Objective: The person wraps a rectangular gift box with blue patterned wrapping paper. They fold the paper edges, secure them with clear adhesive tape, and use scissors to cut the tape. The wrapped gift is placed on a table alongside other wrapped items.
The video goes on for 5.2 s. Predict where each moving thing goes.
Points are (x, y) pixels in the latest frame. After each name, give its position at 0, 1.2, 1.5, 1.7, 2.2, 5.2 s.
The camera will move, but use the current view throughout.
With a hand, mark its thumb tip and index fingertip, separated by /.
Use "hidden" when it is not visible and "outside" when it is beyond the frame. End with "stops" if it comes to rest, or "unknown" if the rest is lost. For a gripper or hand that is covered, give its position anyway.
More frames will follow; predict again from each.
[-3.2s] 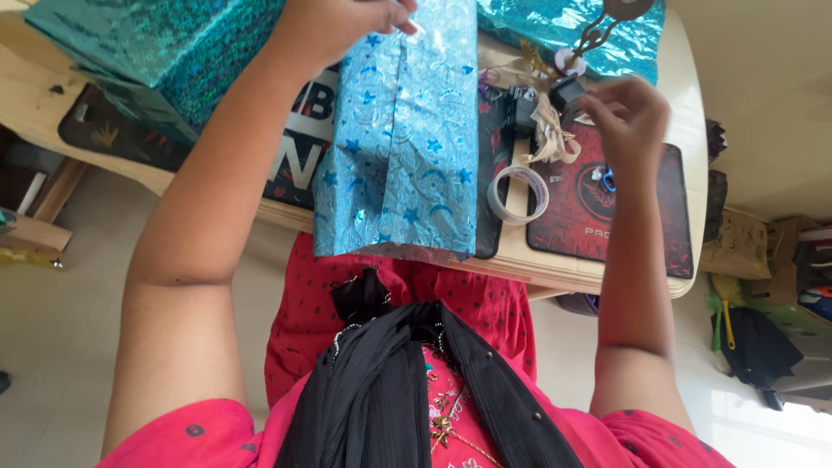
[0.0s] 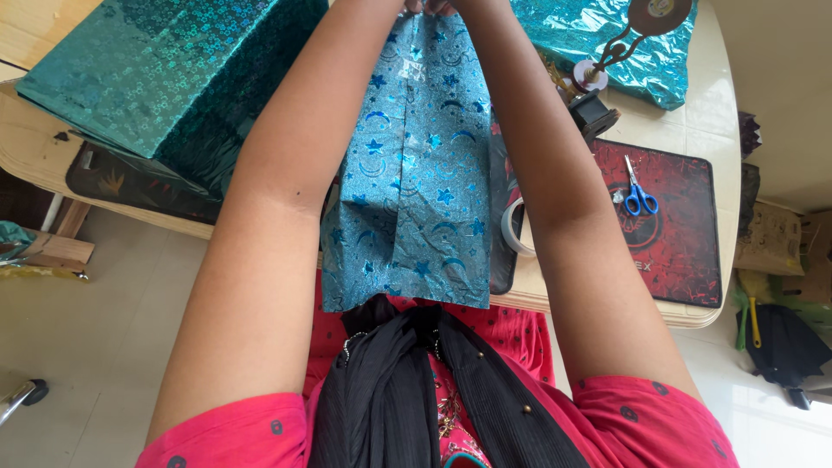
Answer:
gift box in blue star-patterned paper: hidden hidden (395, 167) (384, 207) (389, 225) (412, 226)

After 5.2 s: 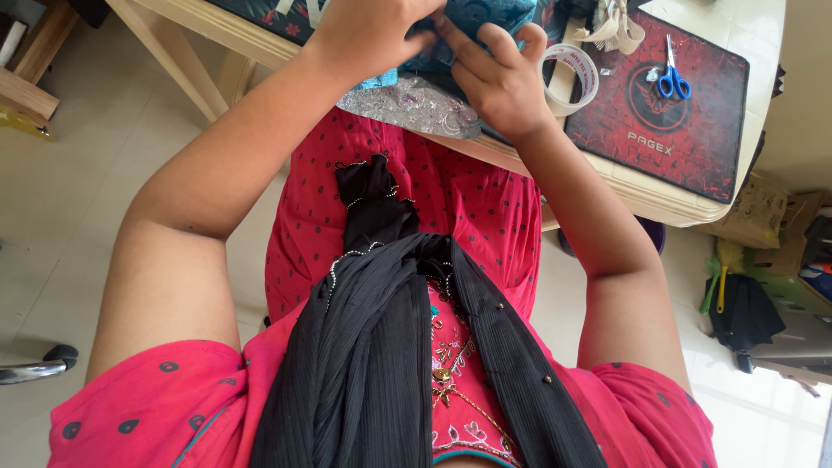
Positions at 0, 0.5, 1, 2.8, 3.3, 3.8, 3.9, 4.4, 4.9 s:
clear tape roll: (567, 78) (567, 78) (567, 78) outside outside outside outside outside outside
gift box in blue star-patterned paper: (455, 26) (457, 26) (473, 22) (483, 10) stops
left hand: (425, 33)/(432, 8) (418, 34)/(427, 13) (415, 41)/(435, 8) outside outside outside outside outside outside
right hand: (467, 72)/(470, 72) (456, 88)/(461, 87) (456, 110)/(464, 99) outside outside outside outside outside (708, 15)/outside

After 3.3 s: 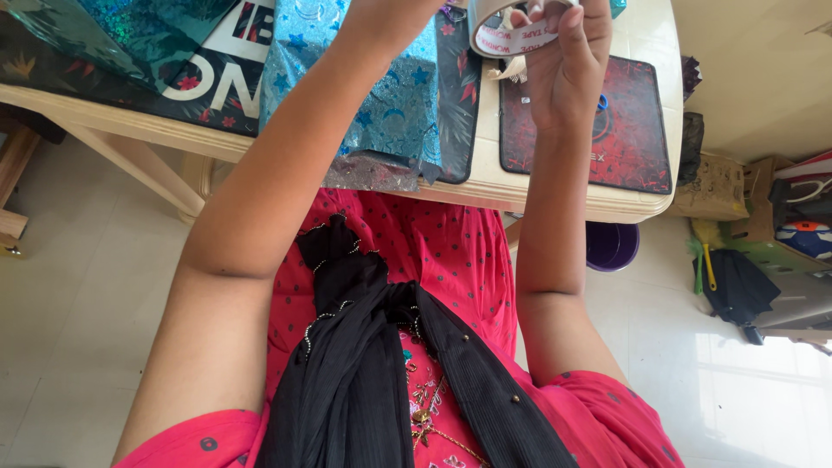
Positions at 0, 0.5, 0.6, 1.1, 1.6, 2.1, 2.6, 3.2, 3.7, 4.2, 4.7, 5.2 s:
clear tape roll: (517, 26) (530, 28) (530, 30) (533, 31) (539, 33) (535, 35) (525, 44) (538, 51) (528, 57) (573, 52) (540, 71) (536, 80)
left hand: outside/(456, 2) (482, 12)/(466, 31) (479, 11)/(468, 29) (487, 18)/(467, 31) (467, 34)/(456, 44) (479, 28)/(472, 26) (465, 39)/(455, 50) (480, 38)/(477, 34) (471, 43)/(459, 42) (452, 37)/(460, 36) (483, 61)/(477, 51) (478, 68)/(465, 65)
right hand: (579, 11)/outside (582, 31)/outside (581, 35)/outside (570, 41)/outside (580, 52)/(596, 6) (559, 64)/(584, 19) (553, 80)/(581, 33) (566, 83)/(595, 39) (547, 96)/(576, 49) (613, 93)/(633, 43) (563, 107)/(593, 68) (553, 123)/(583, 82)

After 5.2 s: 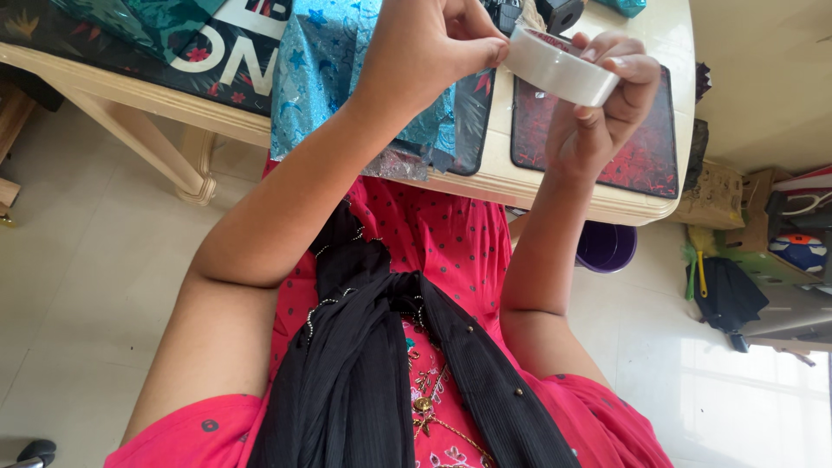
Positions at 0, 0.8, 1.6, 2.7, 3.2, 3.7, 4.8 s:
clear tape roll: (562, 66) (543, 81) (542, 81) (567, 84) (564, 79) (557, 80) (587, 50)
left hand: (504, 49)/(492, 45) (497, 45)/(494, 39) (492, 55)/(481, 56) (469, 85)/(484, 55) (499, 82)/(494, 38) (505, 85)/(500, 51) (524, 103)/(515, 69)
right hand: (578, 111)/(611, 70) (563, 125)/(591, 80) (559, 124)/(588, 82) (616, 110)/(621, 67) (616, 97)/(616, 55) (609, 97)/(610, 57) (616, 47)/(585, 23)

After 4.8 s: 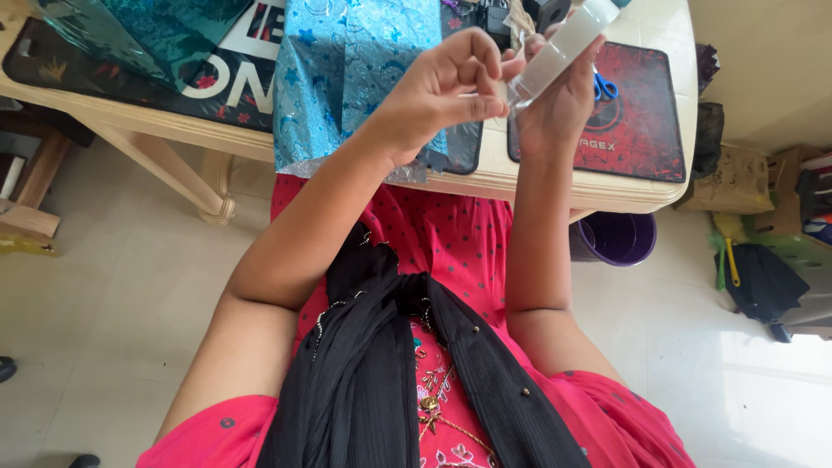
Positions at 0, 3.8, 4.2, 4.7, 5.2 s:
clear tape roll: (564, 49) (536, 36) (532, 35) (525, 42) (528, 47)
blue-handled scissors: (602, 86) (505, 70) (512, 64) (510, 74) (505, 82)
left hand: (502, 106)/(490, 75) outside/(481, 13) outside/(481, 26) (473, 7)/(466, 39) (472, 20)/(496, 2)
right hand: (597, 43)/(564, 24) (552, 83)/(482, 87) (575, 78)/(486, 94) (569, 91)/(486, 106) (550, 103)/(485, 103)

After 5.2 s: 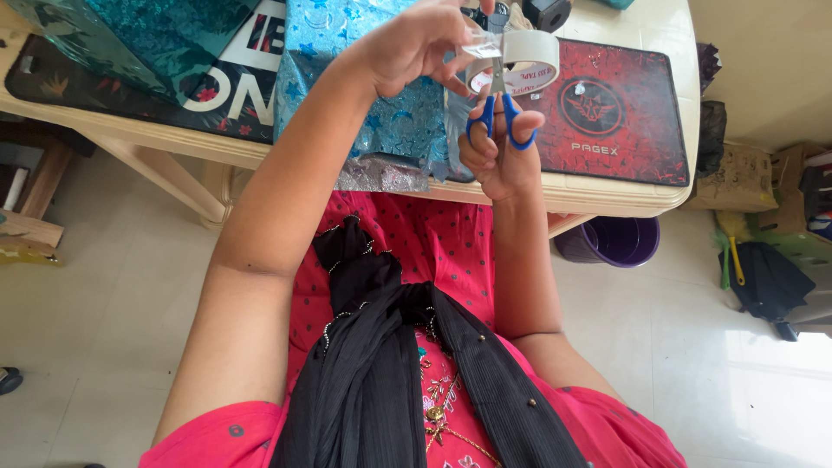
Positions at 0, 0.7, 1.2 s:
left hand: (463, 38)/(487, 18) (458, 33)/(451, 64) (462, 40)/(478, 55)
right hand: (545, 116)/(480, 117) (565, 122)/(475, 136) (557, 123)/(473, 132)

